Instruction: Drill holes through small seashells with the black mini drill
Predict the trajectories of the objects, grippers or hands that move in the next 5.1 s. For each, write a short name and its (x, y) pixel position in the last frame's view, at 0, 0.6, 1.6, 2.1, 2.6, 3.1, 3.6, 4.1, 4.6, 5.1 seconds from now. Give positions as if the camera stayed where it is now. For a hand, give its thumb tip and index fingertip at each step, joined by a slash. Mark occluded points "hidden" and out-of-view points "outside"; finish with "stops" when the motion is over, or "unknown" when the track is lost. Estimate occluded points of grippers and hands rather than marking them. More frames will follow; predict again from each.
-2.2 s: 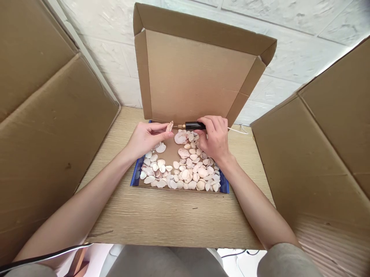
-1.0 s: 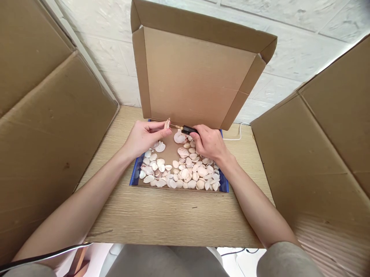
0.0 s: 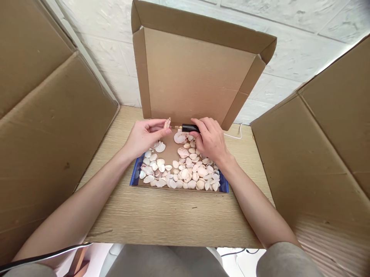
black mini drill: (190, 129) (191, 127) (191, 132) (191, 132) (190, 131) (189, 130) (185, 134) stops
small pinkish seashell: (167, 124) (167, 124) (168, 126) (168, 127) (170, 127) (168, 126) (171, 131) stops
left hand: (174, 130)/(172, 121) (174, 131)/(172, 125) (175, 133)/(174, 127) (174, 133)/(174, 127) (175, 133)/(174, 128) (175, 133)/(173, 125) (177, 141)/(176, 132) (177, 140)/(177, 131) (177, 136)/(176, 129) (177, 136)/(176, 124)
right hand: (190, 132)/(191, 122) (192, 131)/(191, 123) (193, 132)/(193, 132) (192, 133)/(192, 131) (190, 134)/(191, 131) (189, 134)/(190, 128) (183, 141)/(184, 133) (185, 139)/(185, 132) stops

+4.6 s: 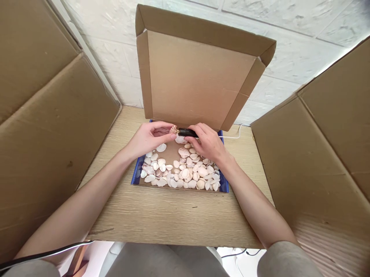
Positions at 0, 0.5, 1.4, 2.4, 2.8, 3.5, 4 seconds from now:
black mini drill: (187, 133) (187, 133) (192, 128) (194, 127) (194, 126) (193, 131) (192, 131)
small pinkish seashell: (173, 131) (173, 130) (166, 124) (169, 127) stops
left hand: (178, 136)/(178, 129) (178, 136)/(177, 125) (172, 124)/(171, 122) (174, 129)/(175, 126) stops
right hand: (186, 139)/(187, 131) (186, 138)/(187, 132) (191, 132)/(193, 127) (194, 131)/(195, 124) (193, 130)/(196, 124) (191, 132)/(195, 129) (191, 133)/(193, 130)

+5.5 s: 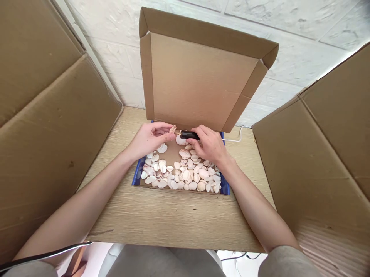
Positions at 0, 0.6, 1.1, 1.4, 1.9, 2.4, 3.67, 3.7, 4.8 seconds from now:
black mini drill: (189, 135) (193, 129) (193, 128) (193, 128) (193, 128) (194, 128) (193, 134) (193, 133) (188, 136)
left hand: (179, 136)/(177, 130) (174, 129)/(174, 122) (174, 128)/(172, 119) (170, 125)/(173, 114) (174, 130)/(174, 117) (175, 132)/(174, 118) (176, 134)/(175, 123) (175, 134)/(175, 123) (180, 143)/(177, 130)
right hand: (188, 139)/(190, 134) (191, 134)/(194, 127) (192, 134)/(194, 126) (192, 133)/(194, 126) (192, 133)/(195, 125) (193, 133)/(195, 126) (194, 133)/(196, 134) (194, 134)/(195, 134) (190, 137)/(190, 138)

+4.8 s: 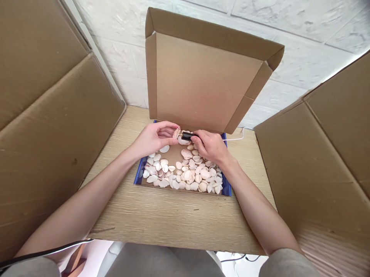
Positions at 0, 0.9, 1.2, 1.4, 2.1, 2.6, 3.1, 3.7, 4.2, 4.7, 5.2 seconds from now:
black mini drill: (190, 136) (193, 131) (196, 128) (197, 126) (196, 131) (195, 126) stops
small pinkish seashell: (176, 133) (172, 126) stops
left hand: (182, 143)/(180, 130) (177, 128)/(175, 120) (176, 128)/(175, 120) (176, 130)/(176, 122) (177, 130)/(176, 123) (175, 128)/(177, 122) stops
right hand: (192, 137)/(192, 138) (194, 135)/(195, 129) (197, 132)/(199, 125) (199, 131)/(201, 122) (200, 132)/(199, 128) (198, 132)/(199, 123) (199, 131)/(200, 123) (199, 131)/(199, 125) (198, 132)/(200, 126) (198, 133)/(199, 124) (197, 134)/(197, 124)

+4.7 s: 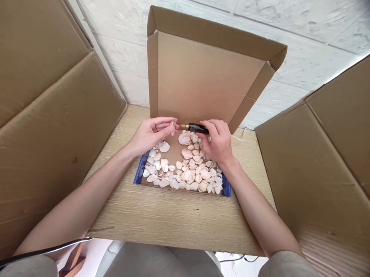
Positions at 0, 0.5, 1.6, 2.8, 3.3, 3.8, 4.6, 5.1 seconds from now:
right hand: (198, 133)/(200, 124) (198, 133)/(198, 123) (201, 133)/(198, 128) (197, 133)/(198, 125) (202, 130)/(200, 123) (197, 135)/(198, 128) (197, 134)/(198, 130) (195, 135)/(195, 133)

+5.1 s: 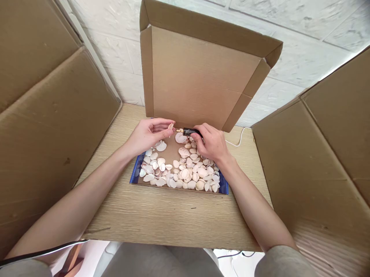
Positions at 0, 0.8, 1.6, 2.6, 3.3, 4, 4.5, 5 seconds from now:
black mini drill: (191, 132) (187, 133) (192, 129) (194, 125) (193, 131) (196, 125) stops
right hand: (192, 134)/(192, 132) (186, 138)/(188, 129) (192, 133)/(194, 127) (195, 130)/(195, 122) (193, 132)/(196, 132) (196, 129)/(198, 122) (195, 130)/(197, 127) (195, 131)/(197, 120)

